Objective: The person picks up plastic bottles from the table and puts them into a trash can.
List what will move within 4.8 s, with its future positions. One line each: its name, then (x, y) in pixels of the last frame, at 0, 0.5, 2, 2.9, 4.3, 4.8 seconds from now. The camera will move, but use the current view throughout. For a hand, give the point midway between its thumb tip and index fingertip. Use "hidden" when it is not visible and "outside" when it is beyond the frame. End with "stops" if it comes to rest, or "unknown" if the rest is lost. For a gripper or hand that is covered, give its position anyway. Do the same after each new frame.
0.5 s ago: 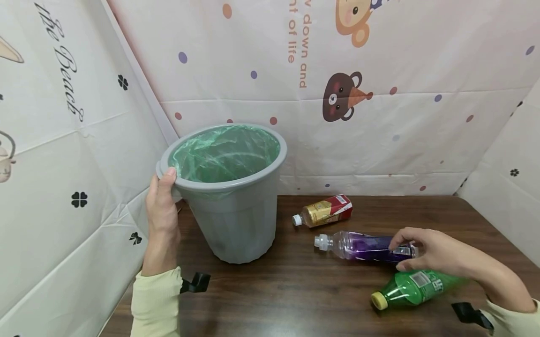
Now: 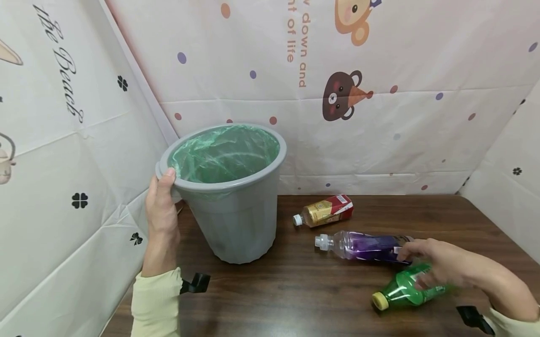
green soda bottle: (415, 286) (416, 285) (417, 285) (392, 257) (361, 222) (351, 215)
right hand: (411, 275) (422, 284) (407, 275) (391, 236) (374, 206) (367, 200)

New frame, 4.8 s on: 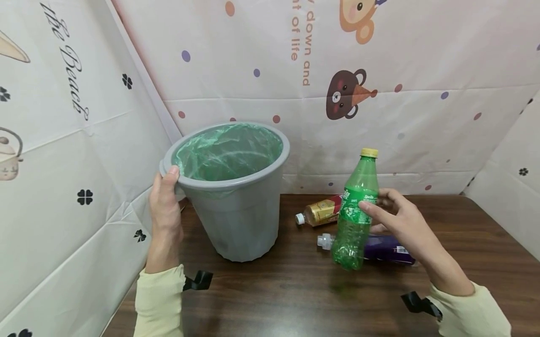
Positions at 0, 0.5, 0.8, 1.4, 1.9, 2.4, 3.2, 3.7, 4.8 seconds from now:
green soda bottle: (355, 213) (348, 210) (346, 209) (339, 205) (334, 202) (330, 200) (320, 196) (308, 190) (288, 157)
right hand: (370, 200) (363, 197) (361, 197) (351, 192) (348, 188) (343, 183) (331, 176) (319, 165) (303, 130)

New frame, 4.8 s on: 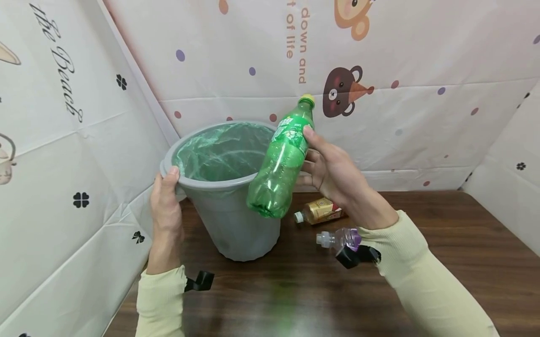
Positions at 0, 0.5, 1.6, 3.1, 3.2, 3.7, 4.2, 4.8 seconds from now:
green soda bottle: (284, 156) (274, 146) (262, 139) (238, 165) stops
right hand: (299, 129) (295, 120) (282, 117) (282, 120) (282, 121) (299, 128) (317, 139) (332, 155)

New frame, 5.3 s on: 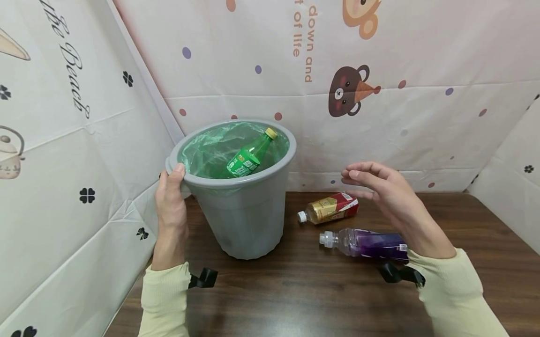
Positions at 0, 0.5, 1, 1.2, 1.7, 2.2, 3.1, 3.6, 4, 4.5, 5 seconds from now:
clear bottle with purple label: (372, 244) (372, 244) (372, 244) (372, 244) (375, 244) (374, 243) (369, 234) (371, 221) (370, 220) (372, 232) (370, 233)
right hand: (351, 173) (359, 191) (367, 205) (373, 210) (389, 230) (398, 244) (391, 228) (396, 200) (392, 194) (380, 197) (377, 203)

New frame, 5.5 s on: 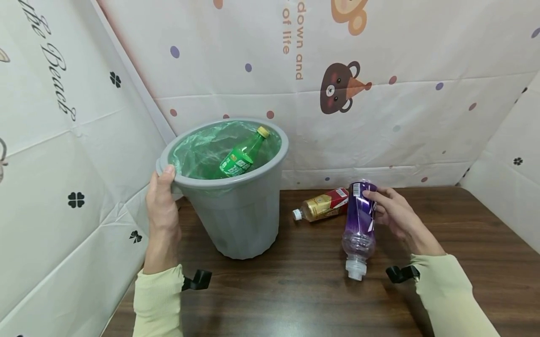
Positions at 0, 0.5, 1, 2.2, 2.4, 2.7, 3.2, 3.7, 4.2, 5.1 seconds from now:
clear bottle with purple label: (359, 227) (358, 224) (355, 220) (329, 174) (324, 166) (317, 154) (307, 136) (292, 129) (279, 133) (218, 166)
right hand: (371, 191) (371, 183) (369, 178) (359, 135) (354, 128) (347, 119) (339, 104) (327, 100) (319, 110) (317, 124)

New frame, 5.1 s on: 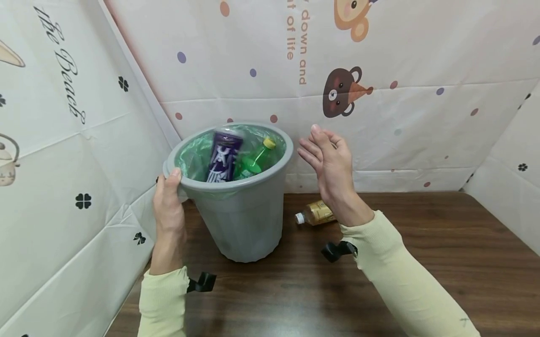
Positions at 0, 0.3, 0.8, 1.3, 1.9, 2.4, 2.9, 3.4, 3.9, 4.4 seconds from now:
right hand: (321, 128) (322, 130) (329, 139) (339, 153) (351, 168) (356, 183) (351, 198) (348, 200) stops

